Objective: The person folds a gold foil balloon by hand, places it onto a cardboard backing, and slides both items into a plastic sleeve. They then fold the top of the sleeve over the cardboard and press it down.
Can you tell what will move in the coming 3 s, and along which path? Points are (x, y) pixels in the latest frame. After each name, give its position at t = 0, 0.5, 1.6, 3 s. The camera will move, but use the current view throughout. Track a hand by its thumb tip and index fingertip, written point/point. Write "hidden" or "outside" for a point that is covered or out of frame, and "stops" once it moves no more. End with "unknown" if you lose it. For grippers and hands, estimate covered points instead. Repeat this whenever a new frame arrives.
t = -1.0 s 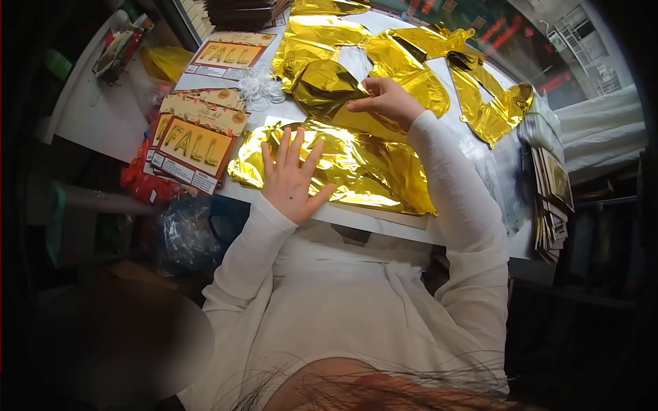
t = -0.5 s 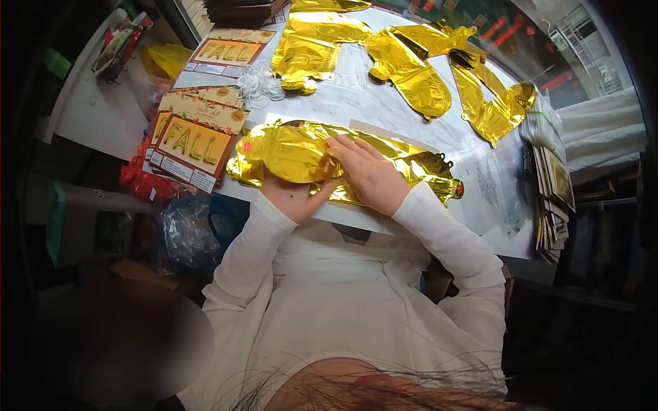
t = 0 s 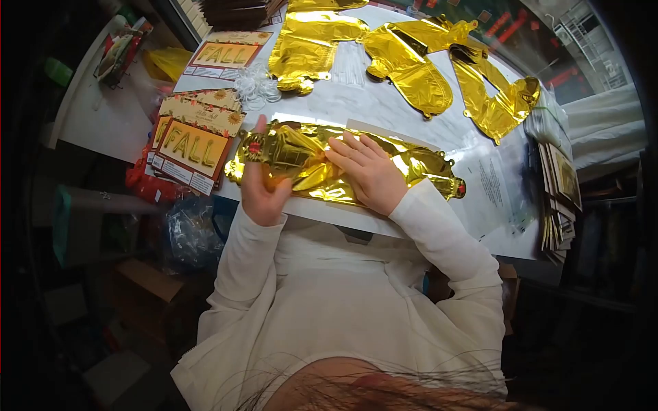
left hand: (289, 176)/(266, 126) (325, 166)/(317, 129) (321, 169)/(311, 125) (225, 172)/(217, 145)
right hand: (351, 173)/(328, 151) (346, 172)/(328, 150) (416, 160)/(403, 137) (371, 169)/(384, 131)

